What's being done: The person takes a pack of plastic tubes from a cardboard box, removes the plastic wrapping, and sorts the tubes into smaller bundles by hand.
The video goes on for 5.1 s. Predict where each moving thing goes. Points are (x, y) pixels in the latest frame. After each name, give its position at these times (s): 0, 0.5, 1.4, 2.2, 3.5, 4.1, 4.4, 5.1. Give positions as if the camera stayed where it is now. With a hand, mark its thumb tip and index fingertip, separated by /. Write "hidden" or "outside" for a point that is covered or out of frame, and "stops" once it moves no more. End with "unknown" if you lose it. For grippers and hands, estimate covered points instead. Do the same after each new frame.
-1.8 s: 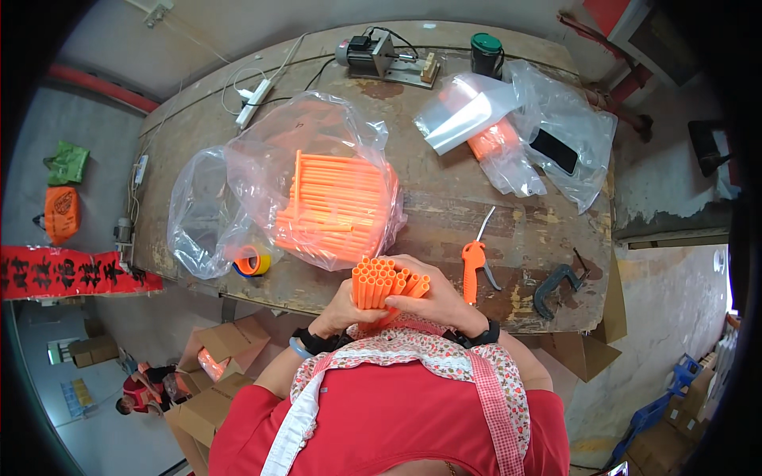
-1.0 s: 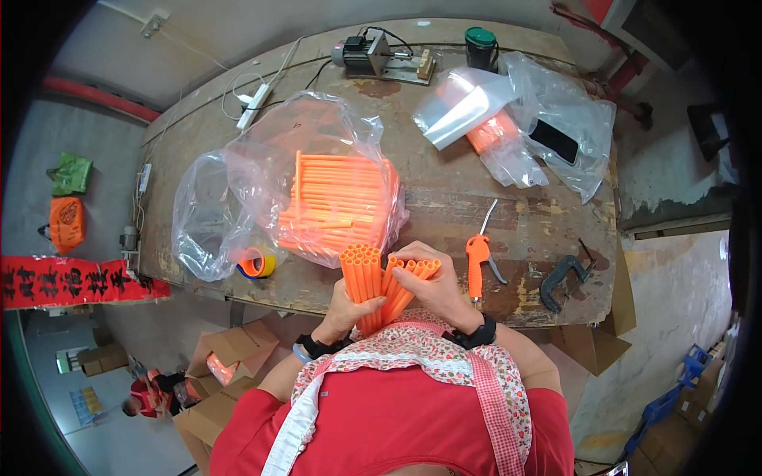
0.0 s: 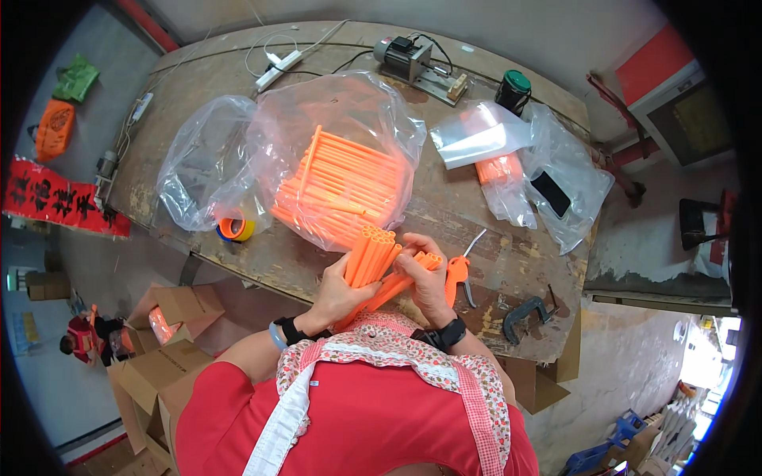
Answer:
bundle of orange plastic tubes: (375, 271) (367, 266) (370, 270) (364, 273) (383, 285) (397, 272) (394, 283) (404, 287)
left hand: (379, 285)/(372, 253) (374, 284)/(365, 255) (378, 294)/(369, 260) (372, 298)/(372, 272) (374, 310)/(379, 271) (397, 299)/(410, 263) (385, 306)/(414, 285) (400, 322)/(405, 284)
right hand: (398, 254)/(399, 237) (397, 252)/(399, 239) (402, 259)/(392, 253) (396, 266)/(388, 263) (395, 297)/(396, 248) (390, 268)/(425, 210) (405, 273)/(424, 215) (416, 300)/(434, 231)

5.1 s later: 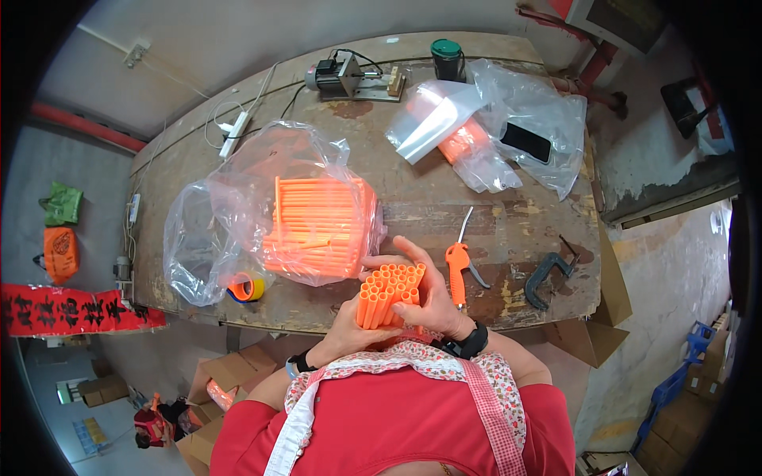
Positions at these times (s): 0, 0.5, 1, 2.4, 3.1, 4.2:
bundle of orange plastic tubes: (387, 297) (385, 291) (399, 289) (440, 345) (410, 302) (400, 296)
left hand: (399, 331)/(394, 293) (397, 327)/(392, 290) (409, 326)/(406, 284) (412, 366)/(445, 334) (412, 335)/(405, 290) (404, 328)/(414, 282)
right hand: (394, 308)/(392, 237) (397, 299)/(395, 232) (417, 281)/(405, 237) (459, 328)/(456, 329) (411, 324)/(409, 305) (402, 322)/(404, 296)

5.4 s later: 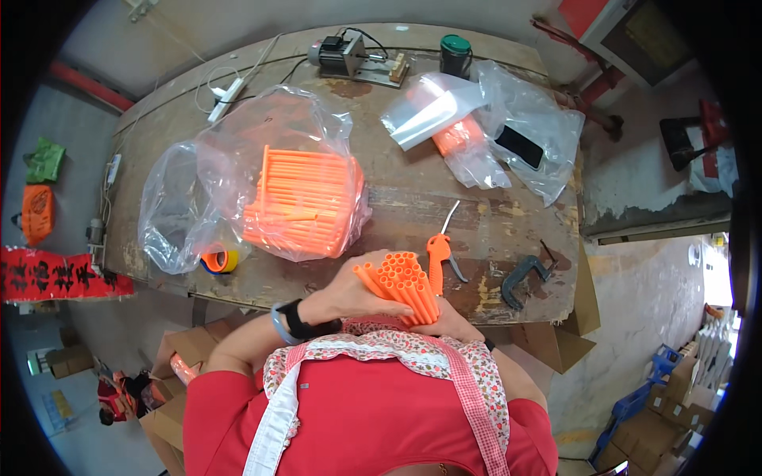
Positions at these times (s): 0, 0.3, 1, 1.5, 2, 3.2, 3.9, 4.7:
bundle of orange plastic tubes: (402, 288) (412, 279) (408, 277) (414, 277) (419, 282) (402, 272) (394, 256) (397, 260)
left hand: (406, 308)/(415, 264) (419, 297)/(422, 272) (402, 301)/(411, 274) (401, 305)/(409, 276) (426, 307)/(425, 263) (412, 295)/(411, 262) (404, 273)/(401, 230) (402, 277)/(405, 241)

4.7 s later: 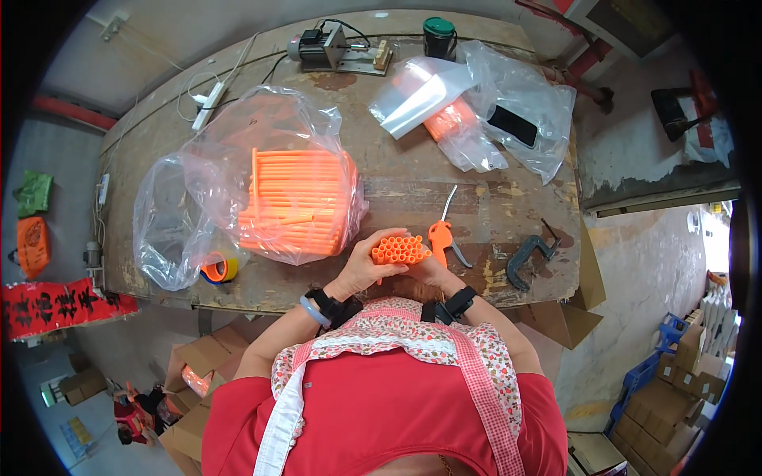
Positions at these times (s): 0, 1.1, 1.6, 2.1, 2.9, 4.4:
bundle of orange plastic tubes: (398, 252) (415, 267) (396, 270) (398, 162) (288, 178) (196, 203)
orange air blow gun: (441, 237) hidden hidden (448, 236) (467, 282) (440, 254)
left hand: (405, 269)/(405, 232) (431, 280)/(439, 248) (404, 303)/(410, 276) (412, 151)/(416, 149) (308, 204)/(292, 149) (259, 194)/(268, 182)
right hand: (393, 263)/(388, 248) (428, 248)/(427, 203) (422, 223)/(409, 188) (441, 265)/(462, 240) (458, 298)/(459, 273) (440, 277)/(441, 244)

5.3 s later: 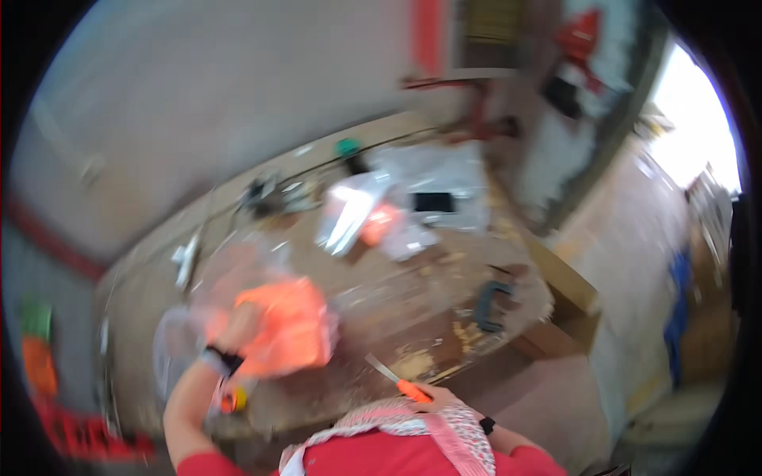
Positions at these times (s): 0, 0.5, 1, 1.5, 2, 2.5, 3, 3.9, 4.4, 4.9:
bundle of orange plastic tubes: hidden (289, 299) (267, 304) (272, 316) (373, 302) (387, 253) (358, 271) (394, 273) (349, 386) (311, 402)
orange air blow gun: (410, 389) (414, 389) (445, 363) (464, 381) (517, 378) (526, 373) (522, 361) (532, 360) (414, 280) (391, 298)
left hand: (264, 326)/(269, 317) (278, 311)/(280, 293) (281, 308)/(276, 283) (285, 312)/(293, 287) (387, 305)/(415, 298) (410, 251)/(396, 224) (327, 245)/(340, 244) (395, 282)/(391, 250) (376, 401)/(348, 369) (337, 418)/(311, 386)
right hand: (411, 406)/(407, 387) (416, 394)/(407, 396) (439, 380)/(432, 368) (455, 396)/(451, 384) (508, 395)/(507, 385) (513, 392)/(511, 380) (508, 382)/(506, 371) (530, 366)/(529, 356) (428, 293)/(423, 273) (399, 320)/(399, 295)

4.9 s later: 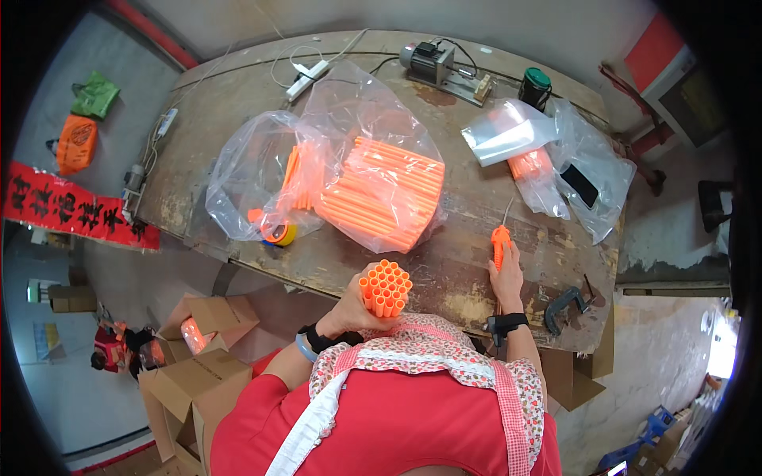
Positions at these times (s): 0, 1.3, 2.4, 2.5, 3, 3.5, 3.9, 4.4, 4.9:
bundle of orange plastic tubes: (385, 289) (456, 273) (463, 274) (463, 273) (469, 265) (470, 260) (470, 258) (471, 260) (474, 265)
orange air blow gun: (501, 240) (514, 261) stops
left hand: (399, 321)/(398, 274) (450, 305)/(463, 261) (458, 285)/(466, 266) (458, 285)/(465, 266) (460, 279)/(464, 267) (459, 270)/(462, 267) (460, 269)/(462, 266) (459, 269)/(462, 266) (456, 279)/(464, 258)
right hand: (491, 264)/(507, 243) (461, 286)/(464, 245) (460, 284)/(462, 251) (461, 284)/(462, 252) (464, 278)/(464, 248) (470, 273)/(469, 253) (472, 270)/(472, 257) (472, 270)/(470, 260) (468, 276)/(464, 245)

